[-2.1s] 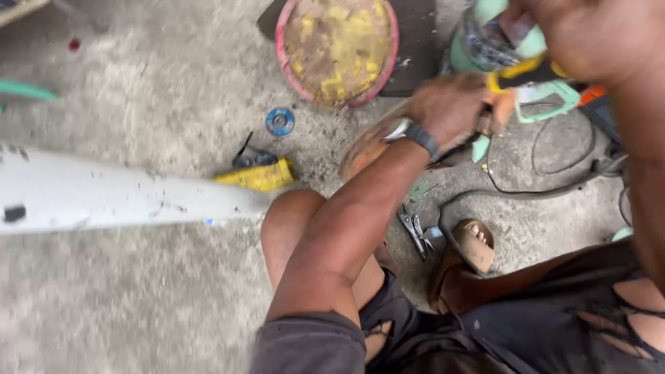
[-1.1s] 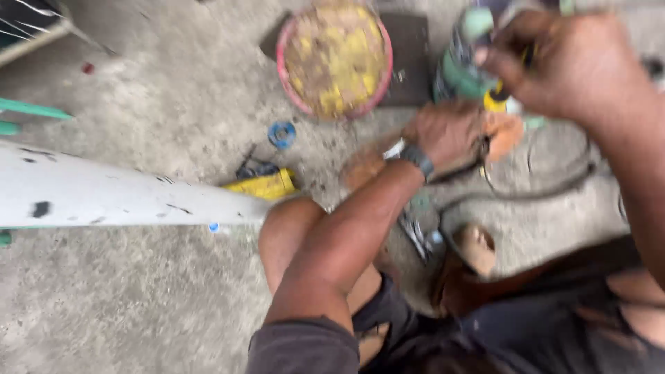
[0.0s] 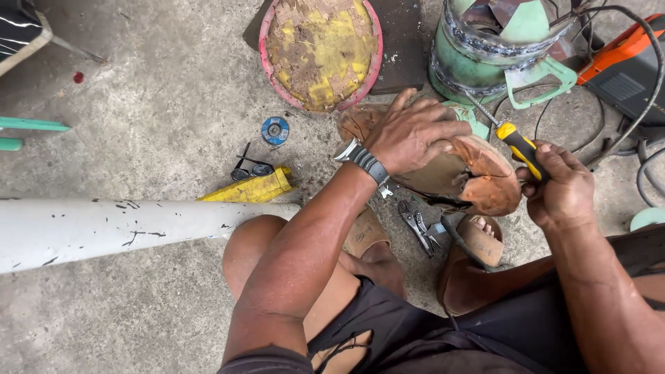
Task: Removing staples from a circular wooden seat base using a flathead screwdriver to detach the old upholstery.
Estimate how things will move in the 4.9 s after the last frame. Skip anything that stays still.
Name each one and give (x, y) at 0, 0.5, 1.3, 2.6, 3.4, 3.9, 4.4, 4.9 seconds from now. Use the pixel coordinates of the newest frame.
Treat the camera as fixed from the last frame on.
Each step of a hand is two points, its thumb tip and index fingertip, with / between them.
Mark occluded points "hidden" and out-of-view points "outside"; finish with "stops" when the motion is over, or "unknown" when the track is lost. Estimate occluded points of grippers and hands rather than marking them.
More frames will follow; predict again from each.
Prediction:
round wooden seat base with orange upholstery: (431, 161) (440, 157) (476, 65) (423, 42) (477, 69) (488, 67) (504, 66) (500, 24)
yellow and black flathead screwdriver: (509, 135) (495, 171) (542, 189) (484, 170) (567, 136) (584, 121) (648, 109) (654, 47)
left hand: (445, 144)/(465, 130) (401, 176)/(385, 199) (388, 135)/(328, 135) (349, 36)/(317, 45) (421, 149)/(419, 156) (388, 148)/(408, 154) (396, 113)/(388, 105) (431, 143)/(423, 125)
right hand: (547, 149)/(539, 142) (505, 178)/(502, 171) (554, 174)/(549, 149) (491, 195)/(490, 184) (544, 153)/(559, 151) (553, 149)/(583, 138) (598, 138)/(639, 121) (608, 97)/(648, 60)

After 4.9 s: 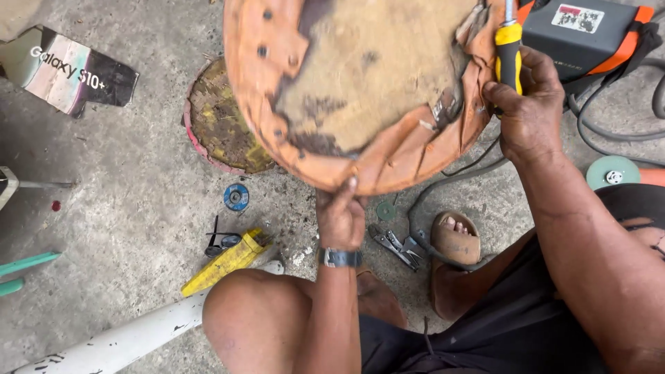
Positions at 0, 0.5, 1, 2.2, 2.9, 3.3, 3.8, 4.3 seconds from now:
round wooden seat base with orange upholstery: (366, 68) (400, 118) (401, 139) (406, 140) (407, 139) (407, 136) (408, 140) (406, 141)
yellow and black flathead screwdriver: (508, 39) (473, 101) (430, 110) (429, 89) (420, 86) (432, 77) (431, 96) (441, 63)
left hand: (353, 186)/(343, 171) (431, 220)/(421, 208) (417, 238)/(406, 222) (437, 233)/(435, 224) (440, 232)/(438, 225) (442, 230)/(439, 221) (438, 231)/(437, 222) (436, 231)/(435, 224)
right hand: (493, 93)/(508, 52) (472, 132)/(486, 103) (441, 127)/(442, 114) (451, 90)/(438, 90) (441, 91)/(430, 91) (443, 93)/(444, 75) (440, 106)/(439, 96) (460, 54)/(442, 61)

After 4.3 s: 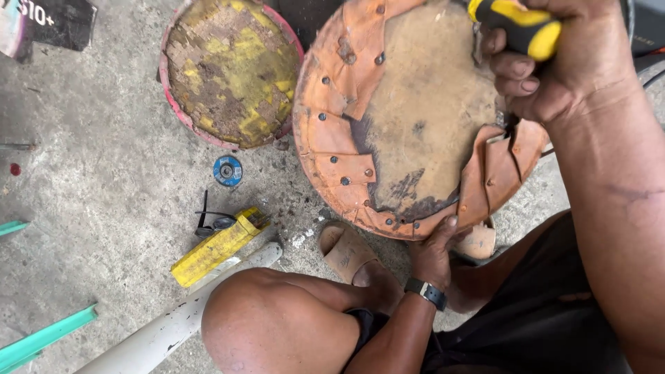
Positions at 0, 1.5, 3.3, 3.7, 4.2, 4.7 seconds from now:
round wooden seat base with orange upholstery: (426, 112) (420, 111) (423, 98) (412, 96) (382, 95) (379, 129)
yellow and black flathead screwdriver: (499, 16) (475, 30) hidden outside (546, 67) (632, 18)
left hand: (454, 221)/(452, 212) (452, 217)/(451, 206) (453, 205)/(443, 198) (436, 207)/(429, 193) (363, 191)/(362, 184) (306, 254)/(295, 222)
right hand: (531, 3)/(499, 12) (505, 12)/(469, 32) unknown

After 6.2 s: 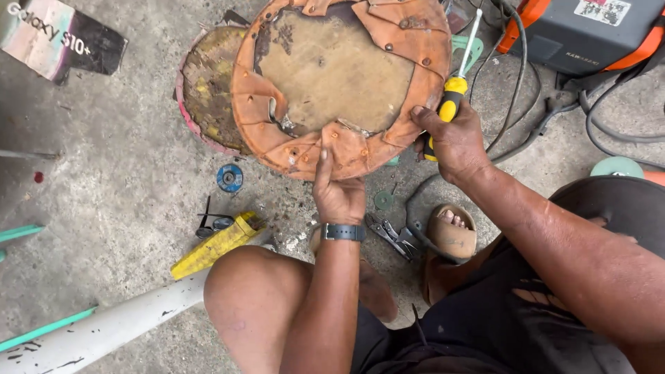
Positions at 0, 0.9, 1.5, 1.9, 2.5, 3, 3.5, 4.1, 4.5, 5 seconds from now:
round wooden seat base with orange upholstery: (341, 75) (339, 94) (339, 95) (334, 98) (333, 97) (315, 228) (320, 231) (325, 227) (317, 222) (309, 210)
yellow and black flathead screwdriver: (455, 88) (451, 144) (454, 133) (445, 136) (451, 138) (421, 233) (415, 238) (431, 233) (413, 229) (412, 215)
left hand: (325, 154)/(324, 145) (349, 157)/(332, 153) (359, 163)/(343, 156) (361, 163)/(350, 159) (361, 176)/(343, 166) (336, 272)/(323, 262) (307, 246)/(306, 251) (376, 277)/(369, 244) (392, 249)/(395, 218) (398, 215)/(394, 188)
right hand: (416, 106)/(434, 109) (462, 155)/(457, 148) (470, 140)/(466, 125) (446, 151)/(452, 128) (459, 151)/(462, 131) (440, 259)/(433, 230) (405, 252)/(413, 232) (428, 243)/(433, 227) (409, 243)/(414, 229) (394, 225)/(398, 199)

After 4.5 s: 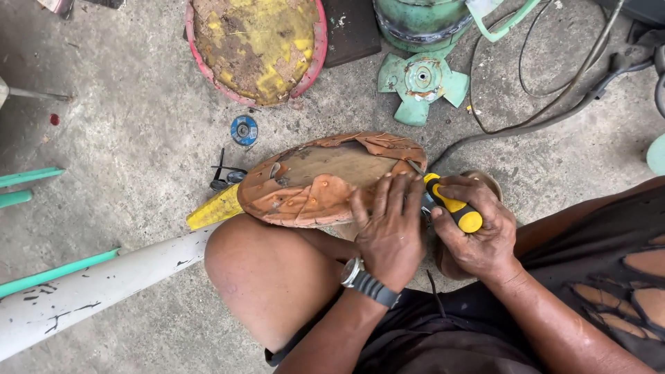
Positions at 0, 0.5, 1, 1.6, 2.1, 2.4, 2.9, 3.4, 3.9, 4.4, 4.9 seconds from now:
round wooden seat base with orange upholstery: (332, 177) (325, 165) (309, 136) (300, 161) (307, 197) (301, 182) (303, 181) (303, 182) (305, 179) (306, 173) (314, 178)
yellow and black flathead screwdriver: (439, 190) (440, 175) (434, 119) (409, 157) (467, 183) (444, 184) (441, 184) (446, 183) (444, 179) (437, 171) (441, 170)
left hand: (411, 211)/(418, 178) (420, 176)/(420, 146) (420, 132)/(410, 105) (383, 150)/(383, 131) (372, 215)/(356, 213) (356, 207)/(354, 200) (370, 213)/(367, 204) (375, 221)/(371, 219) (374, 235)/(368, 229) (378, 241)/(373, 223) (416, 249)/(400, 236)
right hand: (433, 205)/(440, 189) (418, 184)/(426, 155) unknown

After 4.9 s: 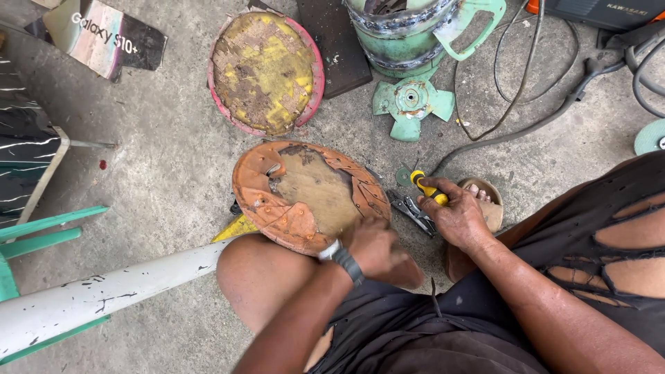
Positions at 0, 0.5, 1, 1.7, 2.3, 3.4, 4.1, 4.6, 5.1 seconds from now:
round wooden seat base with orange upholstery: (312, 197) (316, 196) (312, 197) (366, 72) (359, 67) (366, 71) (353, 60) (351, 72) (362, 211)
yellow and black flathead screwdriver: (421, 181) (424, 169) (425, 166) (485, 145) (483, 121) (385, 149) (375, 140) (374, 154) (446, 233)
left hand: (406, 254)/(394, 245) (381, 213)/(357, 233) (345, 199)/(346, 200) (309, 145)/(315, 130) (295, 128)/(297, 127) (278, 132)/(295, 133) (278, 123)/(288, 119) (254, 138)/(276, 133) (188, 229)/(220, 219)
right hand: (416, 201)/(420, 185) (422, 189)/(424, 176) (431, 177)/(434, 164) (504, 174)/(505, 152) (501, 176)/(511, 140) (413, 172)/(399, 140) (402, 163)/(392, 133) (407, 182)/(391, 146) (499, 276)/(490, 223)

